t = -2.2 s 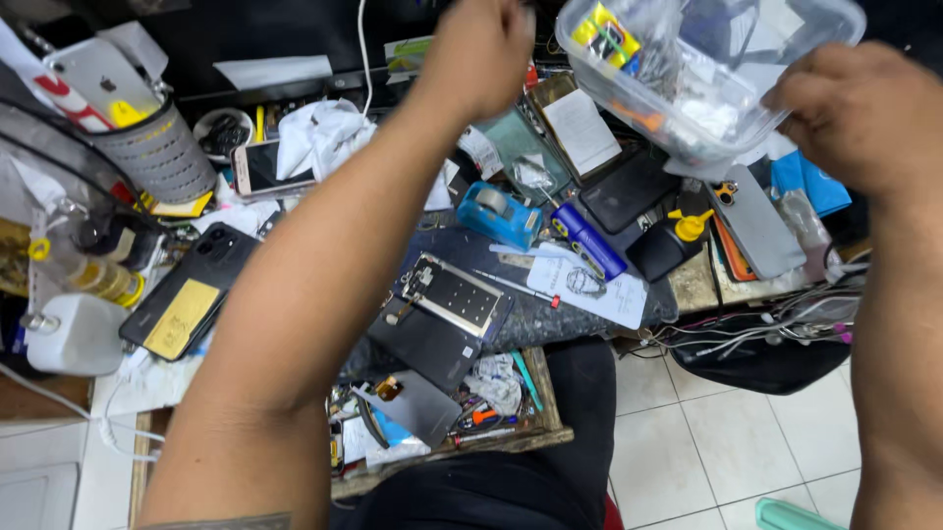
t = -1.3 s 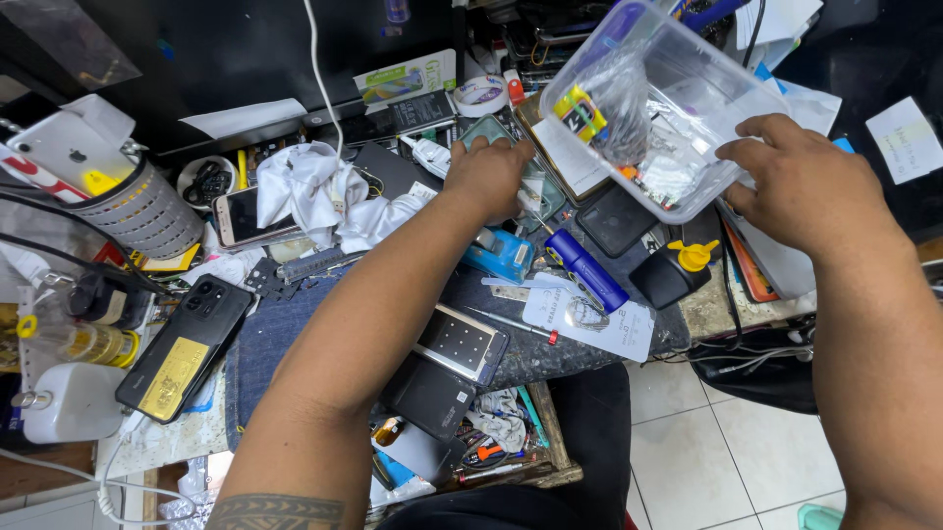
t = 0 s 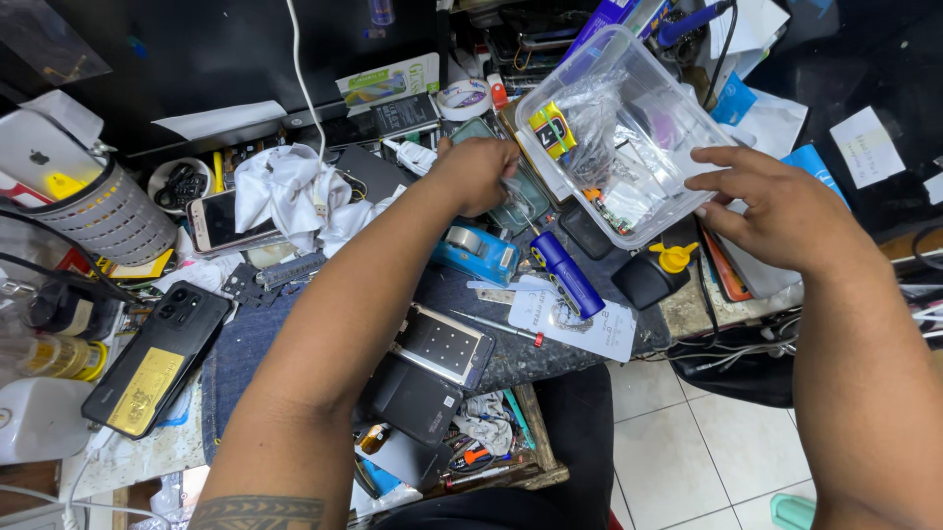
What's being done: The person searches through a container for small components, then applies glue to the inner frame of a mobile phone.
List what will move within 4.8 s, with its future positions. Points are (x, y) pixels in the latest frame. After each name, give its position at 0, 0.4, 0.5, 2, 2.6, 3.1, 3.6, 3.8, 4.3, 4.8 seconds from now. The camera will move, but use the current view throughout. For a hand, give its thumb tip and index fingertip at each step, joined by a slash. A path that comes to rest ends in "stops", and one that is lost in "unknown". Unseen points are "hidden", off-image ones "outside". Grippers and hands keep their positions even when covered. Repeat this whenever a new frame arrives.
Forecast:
clear plastic container: (625, 138) (626, 141) (642, 155) stops
small clear plastic bag: (516, 196) (534, 161) (545, 159) (599, 270) (538, 286) (527, 292) (529, 294) (528, 291) (520, 289) (508, 300)
small green circuit board: hidden hidden hidden hidden hidden (510, 300) (516, 305) (520, 302) (509, 303) (493, 310)
yellow glue tube: (551, 131) (550, 131) (564, 148) stops
left hand: (503, 200)/(502, 180) (532, 188)/(532, 170) (538, 183)/(539, 167) (580, 291)/(580, 278) (519, 290)/(527, 275) (516, 333)/(520, 268) (519, 333)/(534, 281) (520, 334)/(533, 280) (516, 322)/(517, 276) (478, 301)/(488, 269)
right hand: (704, 212)/(691, 187) (739, 206)/(737, 181) (749, 210)/(750, 186) (622, 299)/(619, 260) (547, 293)/(550, 286) (560, 286)/(561, 287) (549, 302)/(547, 288) (548, 304)/(546, 288) (538, 309)/(541, 301) (520, 316)/(521, 308)

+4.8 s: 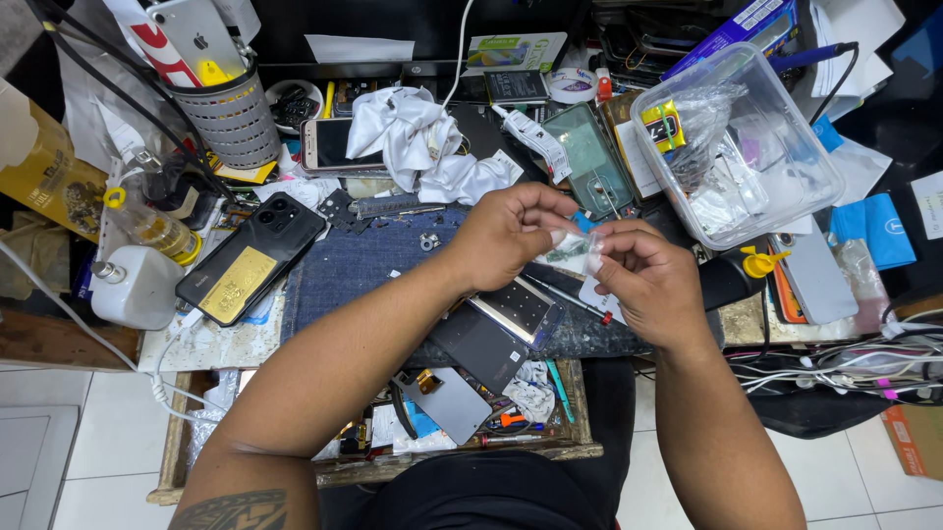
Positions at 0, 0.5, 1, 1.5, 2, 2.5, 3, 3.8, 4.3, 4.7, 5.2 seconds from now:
small clear plastic bag: (572, 253) (565, 246) (585, 245) (736, 147) hidden hidden hidden hidden hidden hidden hidden
small green circuit board: (567, 252) (565, 247) (642, 232) (695, 335) (777, 355) (803, 350) (708, 348) (562, 344) (547, 337) (537, 349) (512, 331)
small plastic bag with white insert: hidden hidden hidden hidden hidden (793, 153) (617, 286) (515, 311) (503, 337) (506, 343) (506, 346)
left hand: (555, 240)/(571, 212) (555, 236)/(560, 216) (570, 235)/(576, 208) (715, 153)/(730, 129) (753, 170)/(757, 171) (770, 139)/(785, 133) (616, 261)/(660, 226) (523, 294)/(527, 294) (521, 353)/(505, 336) (525, 356)/(506, 339) (527, 369)/(517, 338)
right hand: (594, 262)/(595, 255) (583, 253)/(585, 246) (672, 233)/(674, 229) (723, 337)/(732, 320) (808, 366)/(820, 348) (838, 364)/(853, 346) (694, 283)/(675, 265) (569, 328)/(551, 316) (575, 333)/(578, 315) (550, 335)/(553, 317) (532, 332)/(531, 311)

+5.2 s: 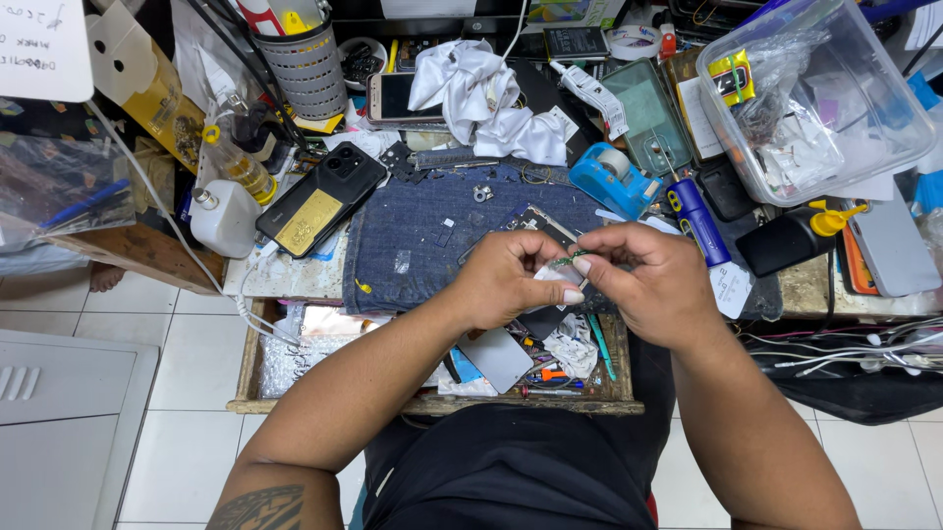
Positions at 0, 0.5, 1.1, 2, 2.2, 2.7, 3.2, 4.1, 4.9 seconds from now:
small green circuit board: (564, 261) (570, 267) (574, 264) (580, 260) (597, 247) (607, 249) (605, 255) hidden hidden
small plastic bag with white insert: (557, 275) (555, 284) (555, 294) (576, 261) (589, 254) (602, 246) (607, 254) hidden hidden
left hand: (577, 297)/(569, 270) (569, 302)/(559, 270) (564, 277)/(574, 239) (568, 250)/(579, 248) (569, 250)/(578, 248) (579, 238)/(589, 234) (618, 227)/(613, 225) (448, 192)/(443, 187) (453, 236)/(452, 228)
right hand: (584, 262)/(584, 243) (582, 264)/(573, 252) (581, 270)/(580, 258) (609, 247)/(613, 229) (617, 244)/(622, 231) (633, 230)/(634, 209) (631, 239)/(634, 213) (872, 149)/(889, 138) (733, 232)/(741, 239)

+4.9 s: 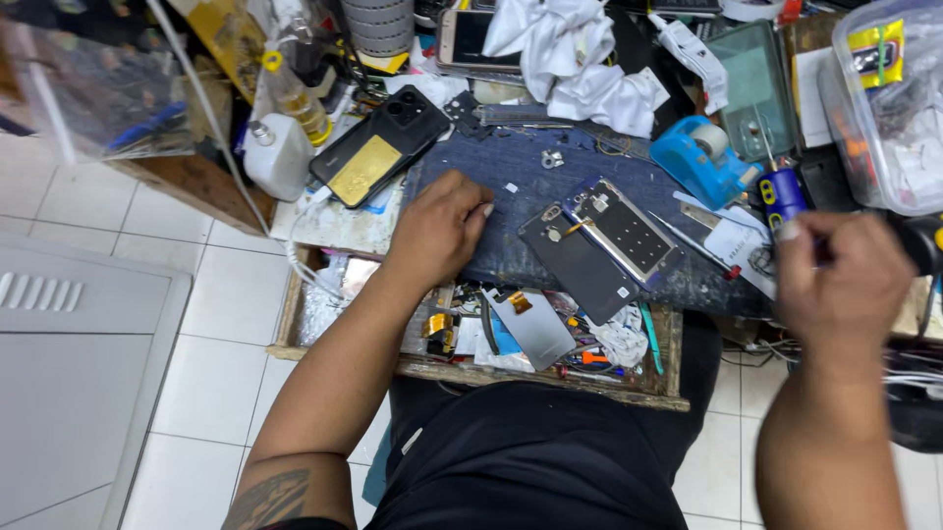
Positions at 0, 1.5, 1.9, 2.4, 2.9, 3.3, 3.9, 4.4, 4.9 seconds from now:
yellow glue tube: (875, 54) (875, 54) (875, 54) outside (775, 319) (772, 319) (714, 332) (692, 334) (677, 376)
left hand: (486, 210)/(486, 201) (444, 237)/(446, 228) (415, 288)/(412, 282) (390, 316)/(386, 306) (704, 253)/(705, 228) (683, 271)/(672, 254) (666, 270)/(663, 270) (656, 269)/(672, 274) (621, 394)/(634, 372)
right hand: (797, 236)/(804, 244) (763, 410)/(770, 399) (906, 200)/(913, 188) outside/(930, 4) (797, 231)/(788, 220) (779, 213)/(749, 228) (703, 258)/(700, 258) (685, 276)/(678, 269) (690, 368)/(667, 346)

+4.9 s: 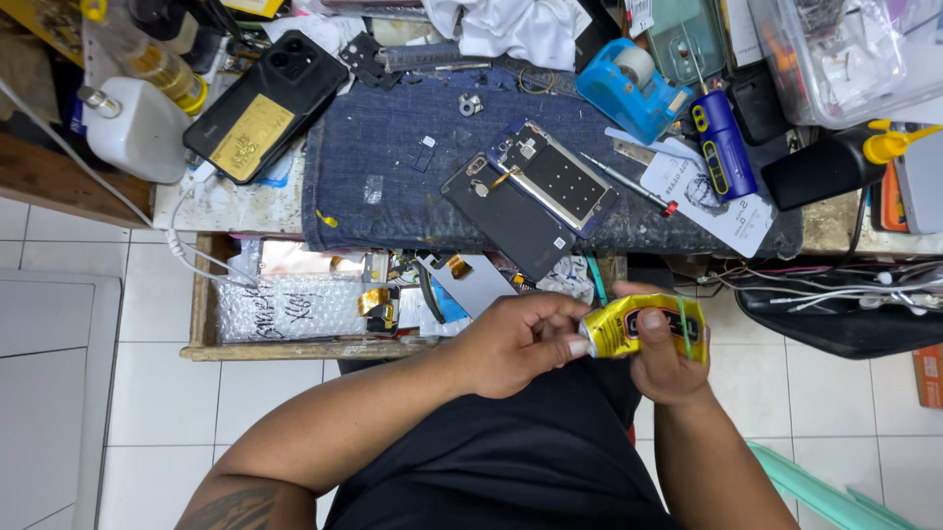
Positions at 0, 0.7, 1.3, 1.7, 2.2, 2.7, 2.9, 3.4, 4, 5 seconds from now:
yellow glue tube: (641, 327) (594, 323) (594, 301) (583, 291) (590, 260) (595, 211) (592, 195) (534, 207) (513, 195) (509, 209)
black glue tube cap: hidden (541, 334) (548, 307) (541, 300) (542, 268) (546, 220) (529, 209) hidden hidden hidden
left hand: (583, 345)/(595, 321) (580, 347)/(576, 308) (543, 320)/(549, 292) (537, 308)/(542, 288) (540, 278)/(535, 256) (553, 230)/(538, 220) (541, 243)/(540, 187) (491, 204)/(489, 240) (472, 205)/(460, 210) (482, 215)/(468, 232)
right hand: (650, 312)/(627, 291) (612, 354)/(592, 313) (613, 305)/(593, 292) (590, 294)/(595, 286) (595, 267)/(604, 255) (604, 233)/(604, 218) (605, 217)/(610, 201) (536, 226)/(545, 203) (516, 211)/(531, 186) (510, 232)/(531, 197)

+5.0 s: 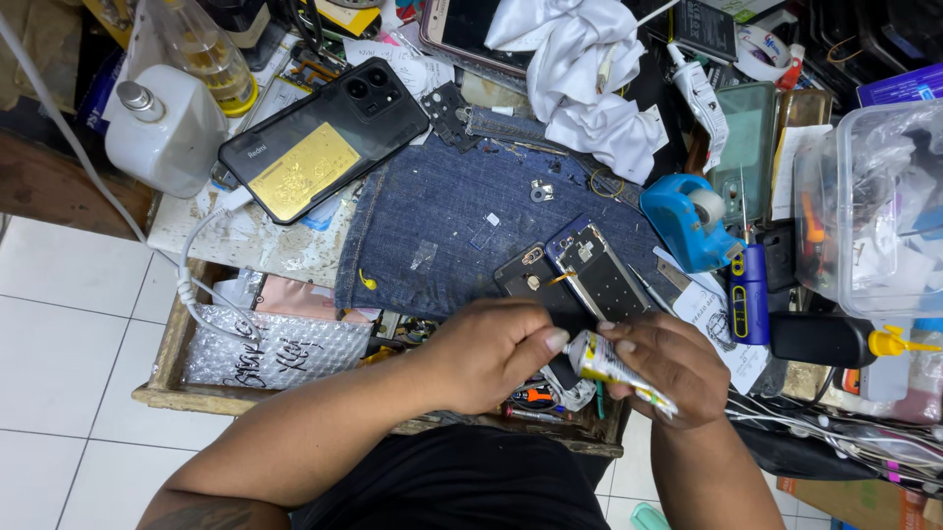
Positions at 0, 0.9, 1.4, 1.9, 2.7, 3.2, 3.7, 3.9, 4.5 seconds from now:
yellow glue tube: (616, 368) (620, 372) (660, 260) (630, 240) (612, 238) (616, 237) (622, 234) (625, 232) (634, 228)
left hand: (561, 343)/(534, 349) (561, 349)/(546, 366) (545, 327)/(533, 312) (564, 403)/(566, 371) (564, 406)/(560, 374) stops
right hand: (602, 383)/(626, 345) (604, 381)/(625, 344) (664, 255)/(666, 255) (626, 241)/(631, 228) (605, 241)/(616, 232) (610, 236)/(621, 229) (616, 232)/(627, 226) (622, 230)/(631, 224) (630, 224)/(640, 220)

